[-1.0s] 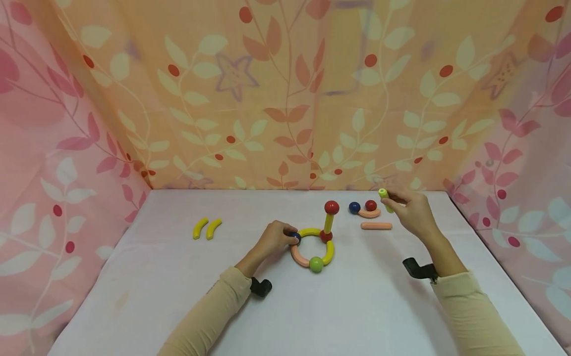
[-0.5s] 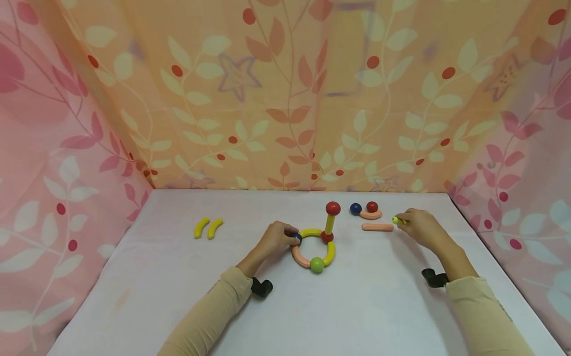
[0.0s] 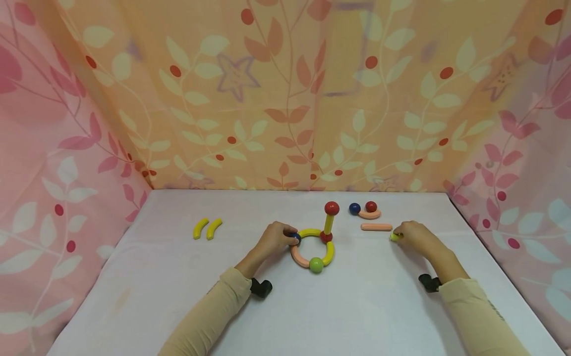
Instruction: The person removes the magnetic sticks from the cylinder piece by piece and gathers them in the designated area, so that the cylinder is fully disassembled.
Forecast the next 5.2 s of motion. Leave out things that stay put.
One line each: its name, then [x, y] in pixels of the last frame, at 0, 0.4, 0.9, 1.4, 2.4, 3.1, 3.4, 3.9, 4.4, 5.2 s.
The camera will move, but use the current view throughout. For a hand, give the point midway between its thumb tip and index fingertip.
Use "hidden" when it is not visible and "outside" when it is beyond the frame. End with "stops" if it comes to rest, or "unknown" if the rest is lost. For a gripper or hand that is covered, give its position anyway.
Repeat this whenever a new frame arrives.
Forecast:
red ball: [332, 209] [332, 209] [332, 209] [332, 209] [331, 208] [345, 173] [355, 171] [376, 184] [389, 205] [389, 207]
left hand: [297, 239] [297, 238] [299, 234] [311, 223] [333, 218] stops
right hand: [397, 242] [396, 242] [381, 224] [348, 206] [326, 211] [341, 177] [351, 171] [373, 182] [387, 203] [387, 206]

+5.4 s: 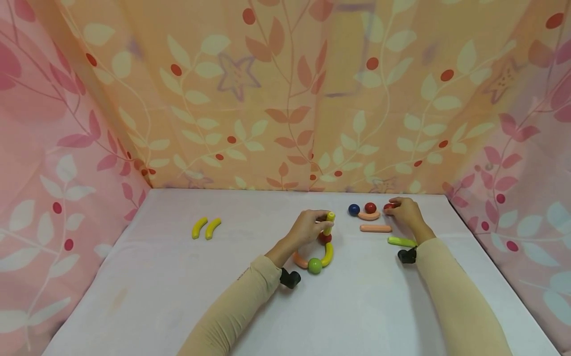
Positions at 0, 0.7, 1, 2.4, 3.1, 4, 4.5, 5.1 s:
yellow straight stick: [329, 223] [329, 223] [328, 223] [327, 224] [338, 204] [370, 224] [385, 236] [392, 254]
left hand: [332, 220] [332, 219] [332, 220] [327, 239] stops
right hand: [388, 207] [378, 191] [364, 195] [326, 218] [339, 198] [364, 219] [379, 241] [391, 258]

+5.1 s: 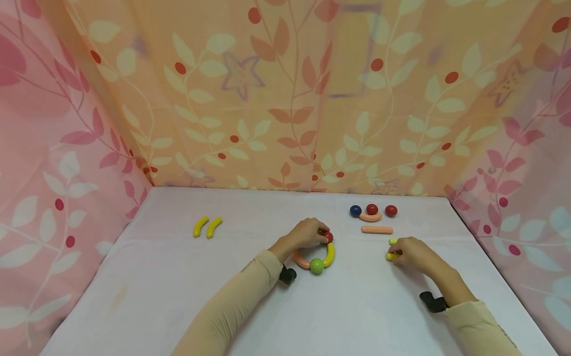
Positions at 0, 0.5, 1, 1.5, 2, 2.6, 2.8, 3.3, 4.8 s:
yellow straight stick: [394, 256] [395, 256] [400, 258] [407, 259] stops
left hand: [329, 238] [328, 237] [329, 238] [318, 228] [299, 234] [299, 239] stops
right hand: [392, 260] [392, 261] [384, 254] [358, 238] [323, 227] [303, 234] [303, 235] [303, 233] [322, 232]

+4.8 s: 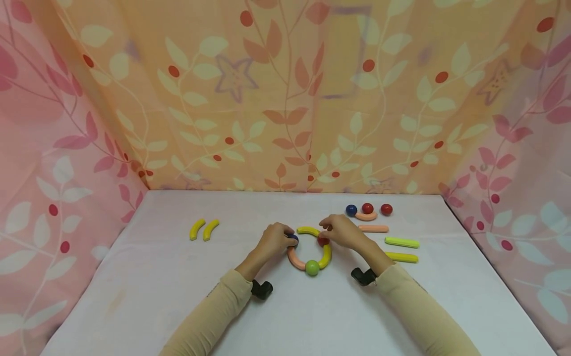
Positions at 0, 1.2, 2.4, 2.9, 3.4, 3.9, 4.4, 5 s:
yellow curved stick: [308, 230] [308, 230] [311, 231] [306, 222] [292, 215] [271, 214] [246, 214] [227, 224]
left hand: [295, 240] [306, 224] [311, 233] [307, 226] [293, 215] [271, 215] [245, 215] [224, 227]

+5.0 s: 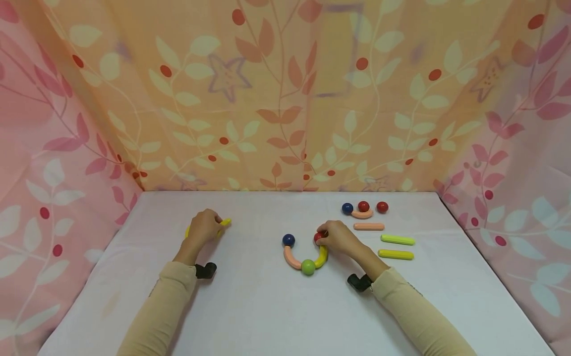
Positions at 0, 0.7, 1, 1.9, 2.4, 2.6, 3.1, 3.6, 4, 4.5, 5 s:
red ball: [319, 237] [319, 237] [319, 237] [319, 237] [318, 238] [316, 239] [304, 235] [294, 242] stops
yellow curved stick: [323, 256] [323, 256] [323, 256] [323, 256] [323, 257] [322, 257] [319, 247] [312, 245] stops
green ball: [308, 267] [308, 267] [308, 267] [308, 267] [308, 268] [311, 269] [322, 262] [325, 254] stops
pink curved stick: [291, 259] [291, 259] [291, 259] [291, 259] [291, 260] [293, 262] [303, 270] [317, 272] stops
dark blue ball: [288, 240] [288, 240] [288, 240] [288, 240] [290, 240] [288, 242] [288, 257] [299, 271] stops
left hand: [219, 228] [217, 230] [218, 226] [283, 239] [293, 242] [291, 245] [291, 258] [301, 272] [294, 242] [299, 244] [298, 244]
right hand: [316, 239] [316, 239] [317, 239] [324, 245] [319, 243] [317, 242] [304, 236] [297, 239] [305, 241] stops

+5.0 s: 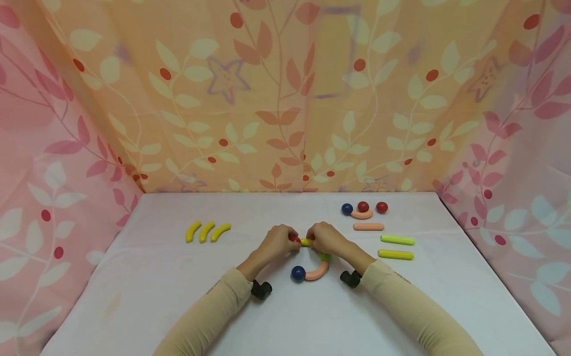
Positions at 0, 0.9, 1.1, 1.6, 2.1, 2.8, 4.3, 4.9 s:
red ball: [294, 239] [287, 229] [283, 223] [268, 208] [265, 207] stops
left hand: [298, 245] [291, 231] [287, 224] [271, 208] [267, 207] [266, 207] [307, 239] [311, 247]
right hand: [307, 245] [307, 245] [307, 245] [309, 246] [309, 246] [309, 246] [322, 254] [320, 256]

